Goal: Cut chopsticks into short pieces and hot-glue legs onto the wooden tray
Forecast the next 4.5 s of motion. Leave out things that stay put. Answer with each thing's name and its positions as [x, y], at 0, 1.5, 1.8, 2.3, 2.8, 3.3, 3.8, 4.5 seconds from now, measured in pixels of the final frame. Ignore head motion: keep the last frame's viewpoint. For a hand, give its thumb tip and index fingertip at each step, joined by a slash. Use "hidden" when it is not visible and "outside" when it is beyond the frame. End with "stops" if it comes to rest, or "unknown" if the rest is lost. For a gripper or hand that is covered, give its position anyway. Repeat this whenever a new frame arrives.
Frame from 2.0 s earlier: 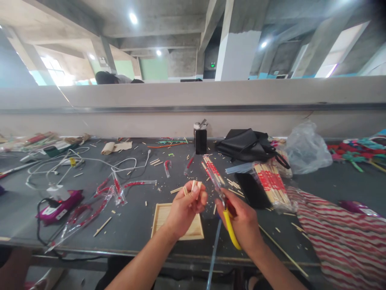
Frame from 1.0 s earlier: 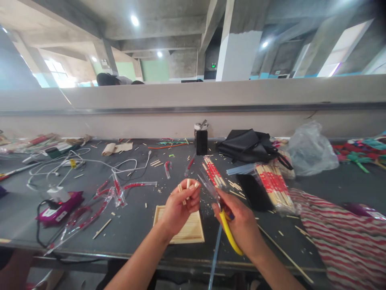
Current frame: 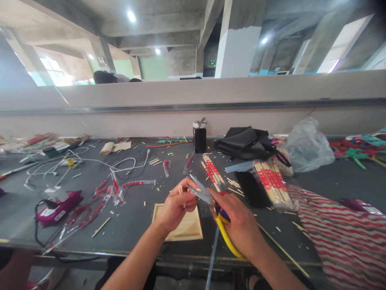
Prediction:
scissors with yellow and red handles: [217, 210] [218, 210] [232, 203] [235, 197] [226, 198] [222, 210] stops
bunch of short chopstick pieces: [183, 193] [182, 193] [190, 193] [192, 191] [195, 191] [190, 191] [190, 193] [191, 195]
left hand: [196, 193]/[195, 192] [198, 192]/[195, 193] [206, 195]/[206, 197] [207, 193]/[207, 191] [205, 190]/[206, 191] [204, 192]/[202, 186] [206, 195]/[201, 192] [206, 196]/[207, 195]
right hand: [218, 209]/[207, 190] [219, 209]/[209, 193] [218, 200]/[219, 185] [220, 192]/[220, 180] [210, 197]/[211, 184] [219, 207]/[212, 189] [221, 209]/[211, 192] [223, 211]/[212, 191]

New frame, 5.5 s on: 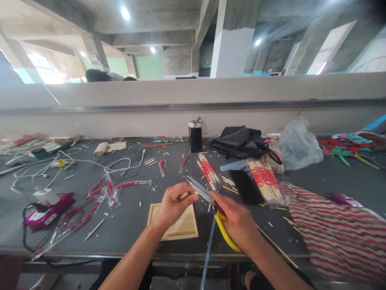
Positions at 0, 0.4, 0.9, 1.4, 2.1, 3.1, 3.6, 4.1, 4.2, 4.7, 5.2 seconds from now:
scissors with yellow and red handles: [215, 209] [219, 204] [217, 206] [217, 207] [205, 198] [205, 200] [208, 197] [214, 194] [214, 194] [218, 199] [218, 201]
bunch of short chopstick pieces: [186, 194] [188, 192] [190, 189] [185, 189] [192, 201] [193, 197] [195, 199] [202, 192] [203, 193] [193, 190] [199, 192]
left hand: [201, 196]/[201, 197] [196, 191]/[199, 189] [193, 186]/[198, 192] [195, 187]/[193, 188] [199, 188]/[198, 192] [196, 187]/[193, 174] [198, 188]/[193, 175] [203, 191]/[203, 197] [204, 191]/[207, 198] [195, 184]/[200, 192] [200, 188]/[201, 196]
right hand: [219, 210]/[207, 194] [216, 203]/[211, 189] [214, 205]/[207, 191] [212, 204]/[208, 190] [199, 196]/[200, 183] [196, 204]/[197, 187] [197, 204]/[199, 189] [202, 199]/[205, 189] [201, 200]/[204, 191] [202, 205]/[208, 182] [202, 204]/[209, 183]

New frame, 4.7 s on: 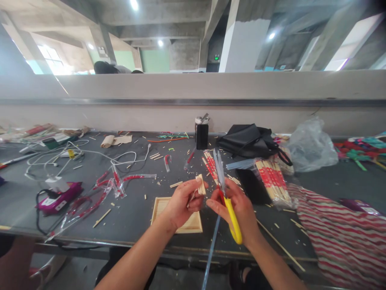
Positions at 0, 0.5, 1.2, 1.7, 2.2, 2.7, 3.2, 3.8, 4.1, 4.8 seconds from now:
bunch of short chopstick pieces: [200, 185] [206, 188] [203, 186] [203, 187] [203, 187] [203, 190] [208, 198] [201, 187] [204, 189] [206, 189]
left hand: [202, 179]/[207, 188] [208, 184]/[208, 192] [208, 183]/[201, 192] [208, 186]/[206, 191] [208, 186]/[207, 192] [209, 187]/[206, 196] [214, 195]/[215, 203] [207, 184]/[208, 192] [209, 187]/[207, 194] [212, 189]/[214, 192]
right hand: [209, 201]/[215, 178] [209, 199]/[217, 179] [208, 197]/[215, 179] [208, 199]/[214, 179] [207, 199]/[214, 180] [213, 193]/[220, 177] [213, 196]/[214, 179] [207, 202]/[218, 178] [208, 198]/[218, 178] [210, 201]/[219, 179]

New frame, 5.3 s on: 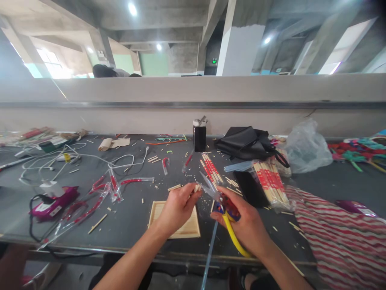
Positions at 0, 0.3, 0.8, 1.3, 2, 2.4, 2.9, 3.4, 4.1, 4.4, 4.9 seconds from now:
scissors with yellow and red handles: [222, 208] [228, 199] [221, 195] [225, 189] [221, 191] [224, 191] [215, 191] [210, 195] [219, 197] [222, 203] [225, 218]
bunch of short chopstick pieces: [198, 189] [209, 202] [208, 209] [209, 205] [206, 207] [202, 201] [191, 188] [195, 190] [192, 185] [194, 184] [194, 204]
short chopstick piece: hidden hidden hidden hidden hidden [207, 206] [209, 197] stops
left hand: [199, 192]/[197, 201] [213, 205]/[213, 214] [216, 210]/[217, 211] [203, 196]/[203, 193] [210, 202]/[215, 205] [209, 199]/[209, 199] [193, 185]/[194, 185] [201, 189]/[200, 190] [201, 187]/[199, 186] [199, 189]/[201, 189] [207, 210]/[209, 216]
right hand: [212, 213]/[216, 189] [217, 201]/[222, 183] [209, 200]/[210, 183] [212, 193]/[214, 181] [207, 197]/[210, 179] [210, 193]/[215, 178] [210, 194]/[214, 179] [206, 197]/[208, 180] [209, 199]/[216, 180] [213, 209]/[217, 186] [219, 228]/[215, 198]

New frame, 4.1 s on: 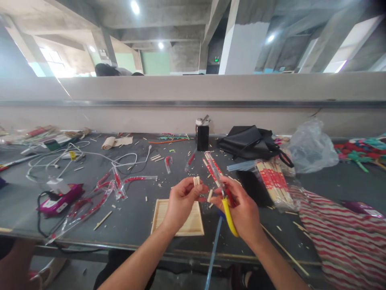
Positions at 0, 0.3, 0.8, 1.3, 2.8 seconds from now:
scissors with yellow and red handles: [223, 196] [227, 202] [230, 216] stops
bunch of short chopstick pieces: [197, 183] [199, 182] [199, 202] stops
left hand: [206, 186]/[203, 184] [203, 188]/[205, 187] [212, 208]/[214, 215] [212, 204]/[212, 212] [210, 204]/[212, 210]
right hand: [213, 197]/[220, 178] [217, 208]/[222, 185] [223, 226]/[219, 196] [221, 223]/[218, 195] [230, 214]/[218, 200]

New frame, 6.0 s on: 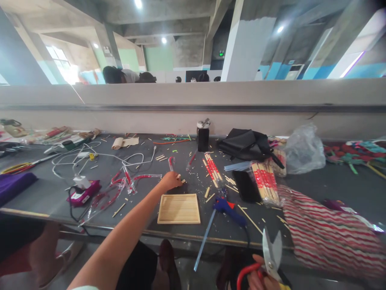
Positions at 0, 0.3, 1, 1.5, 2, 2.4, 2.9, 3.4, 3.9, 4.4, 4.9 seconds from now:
scissors with yellow and red handles: hidden [256, 258] [229, 234] [237, 246] [238, 247] [238, 247] [236, 248] [237, 255] [234, 266] [236, 256] [235, 254]
bunch of short chopstick pieces: [179, 178] [186, 191] [207, 251] [205, 235] [212, 237] [209, 234] [209, 235] [206, 232] [203, 233] [208, 243] [214, 263]
left hand: [185, 175]/[185, 174] [190, 188]/[188, 193] [217, 253]/[219, 251] [203, 220]/[214, 226] [215, 229]/[225, 241] [215, 229]/[221, 234] [216, 231]/[220, 241] [216, 235]/[221, 253] [208, 244]/[211, 252] [216, 249]/[215, 263] outside

